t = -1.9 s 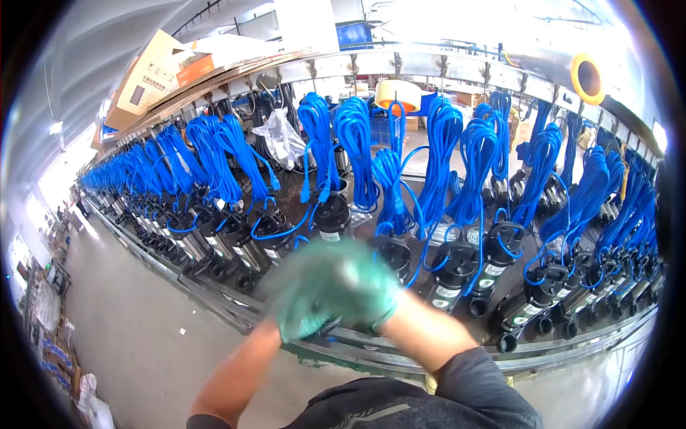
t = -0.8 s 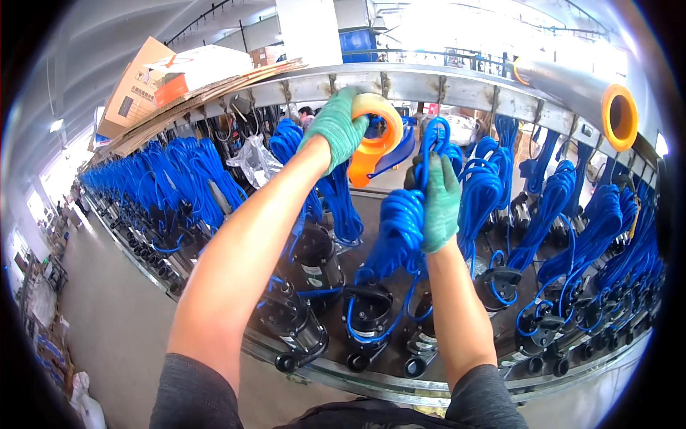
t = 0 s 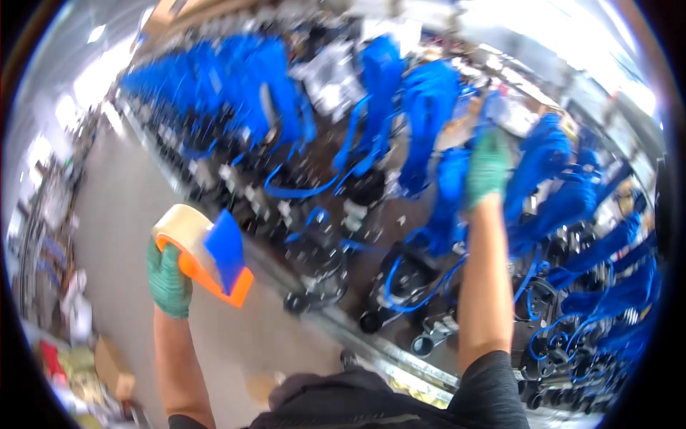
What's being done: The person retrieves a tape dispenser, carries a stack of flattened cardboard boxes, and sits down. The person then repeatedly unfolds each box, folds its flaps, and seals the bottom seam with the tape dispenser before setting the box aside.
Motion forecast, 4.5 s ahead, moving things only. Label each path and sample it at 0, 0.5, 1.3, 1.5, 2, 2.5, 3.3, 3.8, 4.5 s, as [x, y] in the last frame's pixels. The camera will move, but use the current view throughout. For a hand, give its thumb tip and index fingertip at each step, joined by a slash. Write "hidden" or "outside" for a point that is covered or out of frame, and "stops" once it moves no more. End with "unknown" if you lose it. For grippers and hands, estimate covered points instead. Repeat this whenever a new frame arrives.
orange and blue tape dispenser: [204, 254] [187, 421] outside [161, 409] [84, 292] [67, 258] [58, 224] [56, 212] [53, 204]
spool stool with brown cardboard top: [264, 386] [264, 386] [256, 368] [212, 322] [198, 249] [167, 231] [121, 209] [101, 187] [92, 180]
left hand: [169, 242]/[175, 217] [173, 426]/[173, 420] outside [153, 417]/[161, 415] [85, 302]/[90, 302] [67, 267]/[70, 268] [58, 231]/[60, 233] [56, 218]/[58, 219] [53, 209]/[54, 211]
right hand: [490, 128]/[488, 127] [274, 347]/[269, 335] [262, 356]/[265, 353] [219, 308]/[221, 307] [202, 238]/[206, 235] [172, 216]/[173, 217] [122, 209]/[124, 209] [103, 179]/[104, 178] [92, 174]/[93, 172]

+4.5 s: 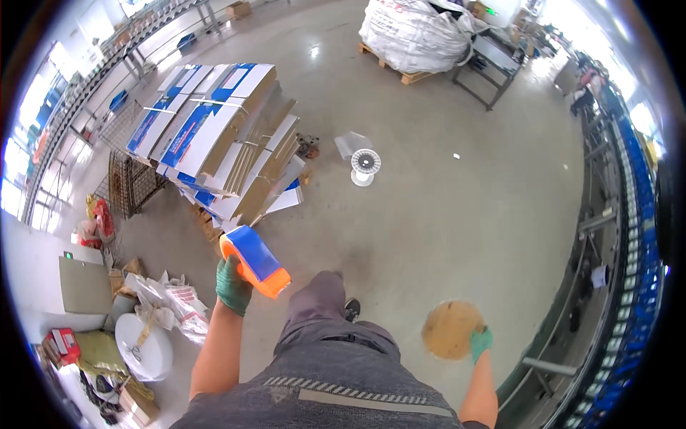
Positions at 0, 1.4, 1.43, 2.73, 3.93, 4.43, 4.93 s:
orange and blue tape dispenser: [255, 261] [314, 151] [317, 149] [299, 123] stops
spool stool with brown cardboard top: [452, 329] [405, 121] [401, 124] [351, 129] stops
bundle of flattened printed boxes: [220, 120] [220, 120] [220, 120] [220, 120] [244, 131] [349, 145] [383, 188]
left hand: [234, 255]/[244, 243] [300, 126]/[300, 130] [303, 125]/[302, 129] [349, 139]/[341, 145] [227, 193]/[235, 209] [425, 177]/[425, 198] [423, 218]/[427, 217]
right hand: [473, 329]/[481, 320] [420, 119]/[419, 120] [417, 121]/[416, 122] [423, 143]/[422, 141] [283, 68]/[285, 83] [300, 84]/[297, 95] [339, 152]/[344, 155]

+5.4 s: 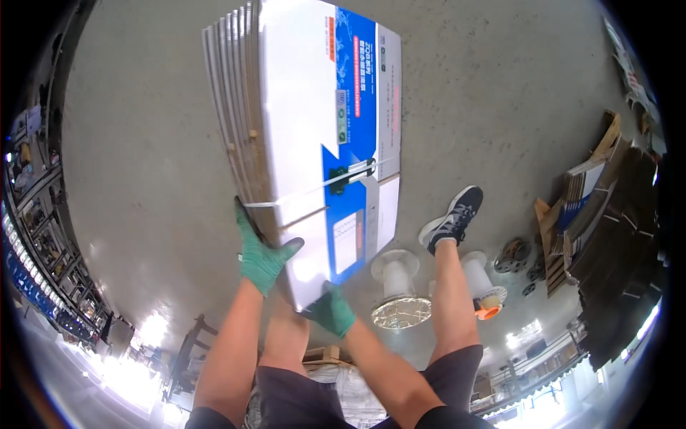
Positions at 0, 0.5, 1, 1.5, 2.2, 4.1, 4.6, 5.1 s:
spool stool with brown cardboard top: [400, 298] [400, 298] [400, 298] [400, 298] [400, 298] [421, 305] [431, 295] [427, 285]
bundle of flattened printed boxes: [316, 150] [327, 157] [250, 174] stops
bundle of flattened printed boxes: [632, 267] [632, 267] [632, 267] [632, 267] [638, 282] [376, 230] [376, 230] [371, 236]
left hand: [291, 240]/[235, 196] [261, 198]/[229, 143] [236, 182]/[229, 152] [437, 245]/[433, 211] [649, 276]/[652, 234] [408, 316]/[404, 305] [423, 310]/[427, 300] [353, 258]/[355, 251]
right hand: [326, 283]/[310, 279] [393, 177]/[399, 177] [361, 214]/[368, 208] [603, 339]/[603, 336] [594, 336]/[587, 330] [433, 307]/[429, 302] [437, 283]/[435, 280] [442, 135]/[435, 119]

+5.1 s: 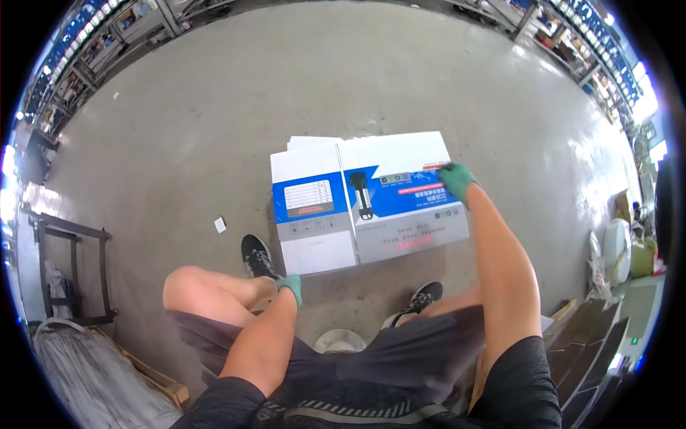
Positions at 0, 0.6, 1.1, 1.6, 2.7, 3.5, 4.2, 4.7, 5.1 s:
orange and blue tape dispenser: [437, 411] [437, 411] [437, 411] [437, 411] [500, 285] [461, 195] [353, 175] [517, 298] [498, 277]
white plastic spool: [389, 384] [389, 384] [389, 384] [409, 391] [474, 288] stops
bundle of flattened printed boxes: [367, 202] [370, 190] [358, 184] [368, 186] [372, 190] [362, 192] stops
white and blue cardboard box: hidden hidden hidden hidden hidden hidden [365, 191] [365, 191] [340, 190]
thin white binding strap: [347, 202] [337, 192] [361, 200] [361, 200] [338, 187] [344, 194] [327, 236] [336, 270] [336, 270]
left hand: [300, 270]/[301, 273] [275, 235]/[268, 236] [278, 167]/[274, 156] [322, 190]/[322, 176] [344, 206]/[327, 196] [347, 201]/[349, 200] [331, 208]/[338, 214] [356, 272]/[365, 261] [236, 192]/[229, 180]
right hand: [439, 175]/[438, 173] [446, 221]/[454, 223] [534, 306]/[537, 299] [403, 422]/[401, 414] [490, 307]/[498, 298] [482, 234]/[483, 195] [402, 192]/[398, 189] [501, 311]/[514, 290] [483, 285]/[491, 273]

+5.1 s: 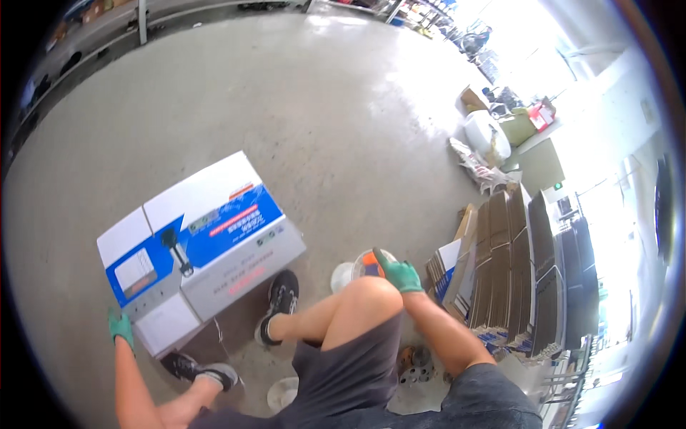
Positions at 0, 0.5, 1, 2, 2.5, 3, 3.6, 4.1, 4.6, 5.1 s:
orange and blue tape dispenser: [373, 263] [395, 268] stops
white and blue cardboard box: [195, 247] [195, 250] [182, 231] [163, 248] [169, 208] [194, 209] [196, 206] [196, 208] [190, 220] [177, 237]
left hand: [113, 312]/[102, 304] [129, 299]/[130, 298] [93, 289]/[101, 293] [35, 297]/[39, 292] [47, 237]/[35, 203] [106, 231]/[87, 196] [148, 245]/[152, 220] [150, 259]/[111, 224] [113, 247]/[105, 227] [97, 253]/[96, 240]
right hand: [369, 266]/[370, 250] [271, 211]/[283, 206] [270, 179]/[287, 185] [250, 187]/[245, 179] [254, 144]/[251, 131] [233, 250]/[249, 217] [253, 235]/[276, 211] [245, 112]/[251, 93] [264, 165]/[254, 155] [244, 182]/[241, 160]

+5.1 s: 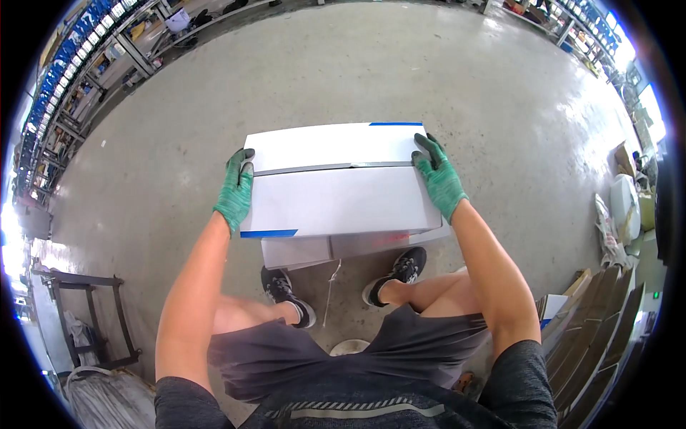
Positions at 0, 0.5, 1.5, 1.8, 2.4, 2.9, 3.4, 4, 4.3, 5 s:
orange and blue tape dispenser: [508, 291] [508, 291] [471, 151] [343, 157] [359, 155] [353, 157] [354, 157] [352, 157] [353, 157] [326, 159]
white and blue cardboard box: [338, 179] [347, 185] [341, 177] [327, 187] [281, 190] stops
left hand: [251, 165]/[253, 155] [251, 171]/[257, 153] [263, 171]/[258, 155] [269, 177]/[266, 159] [309, 145]/[348, 164] [297, 147]/[341, 155] [297, 144]/[345, 160] [308, 143]/[343, 156] [317, 145]/[341, 149] [220, 172]/[226, 177]
right hand: [416, 156]/[417, 137] [471, 170]/[466, 152] [502, 159]/[490, 130] [371, 142]/[358, 131] [392, 149]/[375, 134] [385, 149]/[374, 137] [389, 149]/[375, 135] [387, 150]/[375, 136] [384, 150]/[375, 137] [356, 150]/[355, 140]

